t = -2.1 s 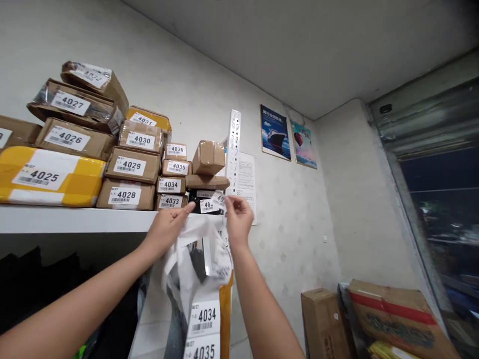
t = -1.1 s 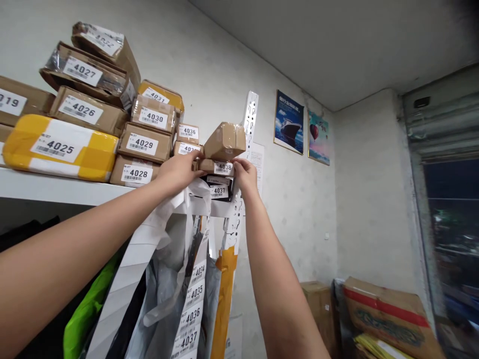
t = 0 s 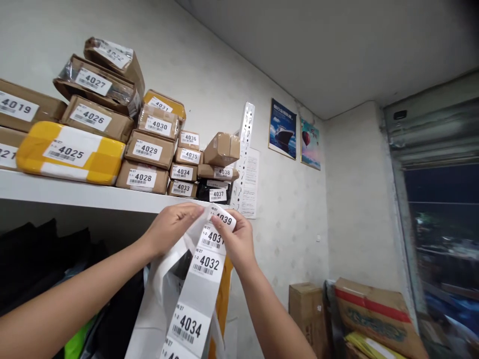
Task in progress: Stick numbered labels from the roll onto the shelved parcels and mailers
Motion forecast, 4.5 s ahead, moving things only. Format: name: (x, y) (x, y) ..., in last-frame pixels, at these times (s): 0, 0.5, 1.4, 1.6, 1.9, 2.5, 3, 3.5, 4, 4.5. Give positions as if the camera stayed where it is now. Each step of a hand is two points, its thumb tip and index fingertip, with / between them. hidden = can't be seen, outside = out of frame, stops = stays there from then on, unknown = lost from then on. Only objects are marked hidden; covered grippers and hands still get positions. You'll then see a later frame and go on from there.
white strip of numbered labels: (198, 294) (204, 261) (204, 246) (205, 234) (209, 240) (193, 248) (200, 253) (198, 264) (198, 265) (232, 265)
long narrow cardboard box: (222, 150) (222, 150) (228, 153) (230, 160) (227, 164) (238, 175) (241, 181) (232, 189) (231, 189) (234, 174)
label 4039: (223, 217) (212, 196) (260, 153) (262, 149) (274, 155) (287, 195) (287, 204) (276, 214) (276, 213) (279, 187)
label 4031: (213, 239) (211, 213) hidden hidden hidden hidden hidden hidden hidden hidden
label 4032: (207, 264) (210, 235) hidden hidden hidden hidden hidden hidden hidden (236, 235)
label 4034: (188, 328) (202, 285) (204, 250) (205, 243) (207, 249) hidden hidden hidden hidden (231, 286)
label 4035: (192, 312) (198, 316) (201, 271) (202, 264) (203, 268) hidden hidden hidden hidden hidden
left hand: (208, 211)/(205, 216) (212, 191)/(199, 206) (225, 165)/(224, 142) (223, 171)/(228, 148) (226, 180)/(238, 166) (233, 206)/(250, 208) (234, 215)/(253, 217) (224, 228)/(239, 229) (223, 227)/(239, 229) (229, 185)/(243, 162)
right hand: (213, 215)/(214, 217) (220, 193)/(221, 194) (263, 156)/(266, 156) (250, 151)/(269, 153) (240, 167)/(275, 166) (254, 214)/(287, 208) (260, 225)/(287, 217) (239, 240)/(276, 228) (239, 240)/(276, 226) (307, 190)/(295, 185)

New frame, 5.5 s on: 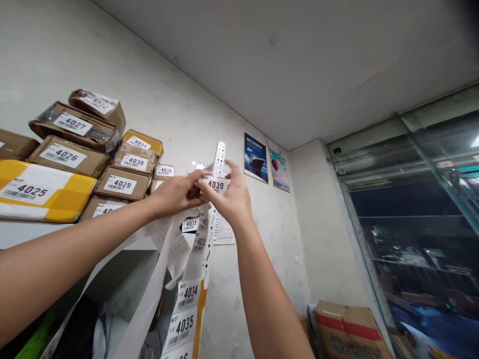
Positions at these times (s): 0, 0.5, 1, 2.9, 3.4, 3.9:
white strip of numbered labels: (191, 274) (162, 272) outside hidden hidden hidden
long narrow cardboard box: (208, 187) (193, 180) (195, 182) (200, 184) stops
label 4039: (215, 185) (193, 173) (201, 174) hidden hidden hidden
label 4031: hidden (175, 225) (107, 320) hidden hidden hidden
label 4032: (200, 242) (171, 245) outside hidden hidden hidden
label 4034: (188, 293) (156, 294) outside hidden hidden hidden
label 4035: (182, 325) (149, 325) outside hidden hidden hidden
left hand: (204, 198)/(209, 175) (182, 201)/(179, 170) (112, 268)/(106, 275) unknown
right hand: (203, 181)/(223, 170) (191, 166)/(196, 177) (197, 177)/(201, 176) unknown

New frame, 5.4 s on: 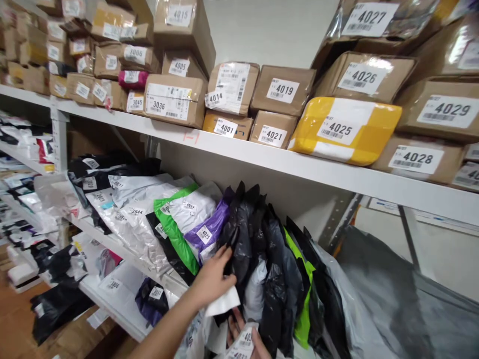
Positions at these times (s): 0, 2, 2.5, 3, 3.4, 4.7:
white strip of numbered labels: (241, 344) hidden hidden (207, 300) (221, 305) (232, 316)
label 4034: hidden hidden hidden hidden (226, 304) (234, 310)
label 4035: hidden hidden hidden hidden (220, 315) (232, 321)
glossy black mailer: (236, 234) hidden hidden (220, 224) (213, 230) hidden
dark gray mailer: hidden hidden hidden (231, 232) (250, 225) (252, 231)
black plastic mailer: hidden hidden hidden (261, 252) (275, 227) (281, 231)

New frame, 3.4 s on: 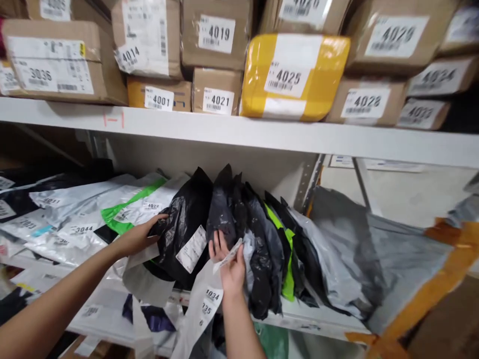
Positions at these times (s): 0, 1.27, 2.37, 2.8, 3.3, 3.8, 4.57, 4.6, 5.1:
white strip of numbered labels: (206, 299) (214, 310) (149, 294) (145, 295) (148, 293) (180, 337) (163, 277) (163, 276) (177, 306)
label 4031: hidden hidden (164, 245) (167, 231) (168, 233) hidden hidden hidden hidden
label 4032: hidden hidden (158, 263) (173, 261) (190, 259) (206, 257) (183, 230) stops
label 4034: (212, 296) (217, 303) (149, 302) (151, 290) (153, 279) (159, 272) (169, 261) (169, 260) (182, 275)
label 4035: (207, 309) (216, 315) hidden hidden (146, 298) (152, 291) (161, 279) (161, 278) (182, 297)
label 4036: hidden (214, 326) hidden hidden (142, 315) (146, 309) (154, 300) (154, 298) (176, 296)
glossy black mailer: (183, 227) hidden (187, 192) stops
dark gray mailer: (221, 211) (224, 218) (198, 230) (198, 230) (198, 230) (196, 213) (195, 204) stops
black plastic mailer: (239, 209) (245, 212) (213, 240) stops
right hand: (242, 244)/(232, 239) (240, 254)/(229, 255) (168, 241)/(165, 247) (166, 235)/(163, 240) (166, 240)/(164, 244) (210, 262)/(208, 258) (181, 228)/(180, 230) (180, 228)/(179, 231) (181, 254)/(181, 259)

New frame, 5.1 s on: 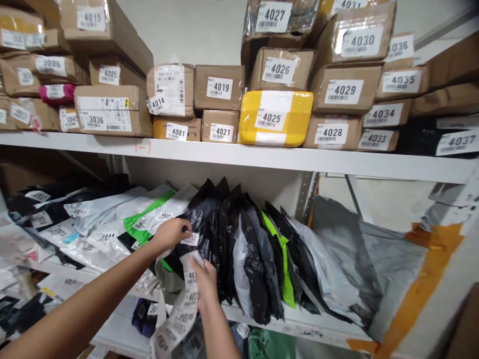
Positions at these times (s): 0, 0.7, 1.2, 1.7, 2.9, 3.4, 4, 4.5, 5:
white strip of numbered labels: (187, 304) (211, 300) (186, 277) (195, 288) (192, 281) (195, 278) (194, 276) (197, 302) (194, 280)
label 4034: (191, 276) (221, 256) (204, 239) (212, 236) (210, 236) (210, 235) (208, 230) (204, 225) hidden
label 4035: (192, 296) (217, 273) (198, 254) (207, 251) (201, 252) (202, 248) (204, 242) (206, 260) (204, 237)
label 4036: (186, 294) (213, 291) (190, 266) (203, 265) (193, 268) (196, 264) (200, 256) (203, 280) (200, 254)
dark gray mailer: (204, 214) (210, 206) (210, 205) (210, 205) (210, 205) (210, 205) (210, 205) (205, 206) (209, 201)
black plastic mailer: (221, 239) (201, 256) (194, 262) (194, 262) (194, 262) (194, 262) (194, 262) (194, 262) (226, 213)
black plastic mailer: (232, 224) (236, 215) (234, 225) stops
left hand: (189, 232)/(188, 233) (202, 227)/(201, 225) (209, 225)/(206, 228) (211, 234)/(201, 237) (208, 234)/(203, 235) (210, 233)/(209, 234) (207, 222)/(205, 226) (207, 217)/(203, 212) (202, 221)/(209, 224)
right hand: (190, 257)/(190, 262) (229, 239)/(226, 234) (214, 224)/(207, 233) (220, 230)/(214, 245) (210, 236)/(211, 233) (218, 225)/(215, 243) (209, 228)/(206, 234) (216, 247)/(214, 262) (214, 233)/(213, 227)

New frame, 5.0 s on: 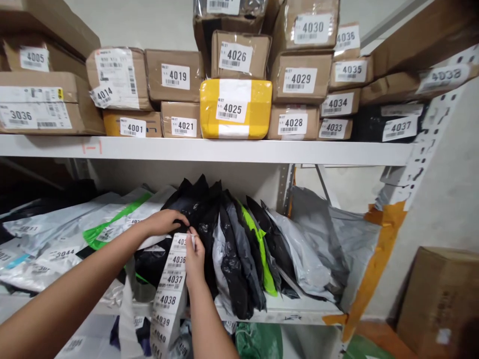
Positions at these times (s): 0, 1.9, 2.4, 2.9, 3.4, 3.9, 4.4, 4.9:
white strip of numbered labels: (171, 289) (223, 279) (180, 280) (170, 278) (174, 282) (171, 284) (191, 300) (189, 275)
label 4035: (180, 242) (220, 247) (191, 239) (186, 235) (184, 235) (185, 234) hidden hidden
label 4036: (177, 260) (221, 264) (185, 257) (179, 253) (179, 250) (192, 256) (205, 262) (199, 241)
black plastic mailer: (196, 214) (191, 236) (193, 209) stops
black plastic mailer: (210, 224) (213, 230) (213, 222) (213, 222) (213, 222) (213, 222) (210, 205) (207, 208)
left hand: (178, 225)/(188, 227) (173, 229)/(170, 228) (189, 237)/(186, 238) (183, 227)/(183, 229) (187, 231)/(181, 234) (183, 227)/(183, 229) (213, 227)/(212, 215) (203, 230)/(200, 233)
right hand: (191, 236)/(192, 230) (228, 235)/(221, 243) (196, 235)/(194, 242) (181, 233)/(182, 237) (182, 235)/(183, 232) (184, 232)/(182, 243) (215, 259)/(207, 262) (208, 231)/(202, 240)

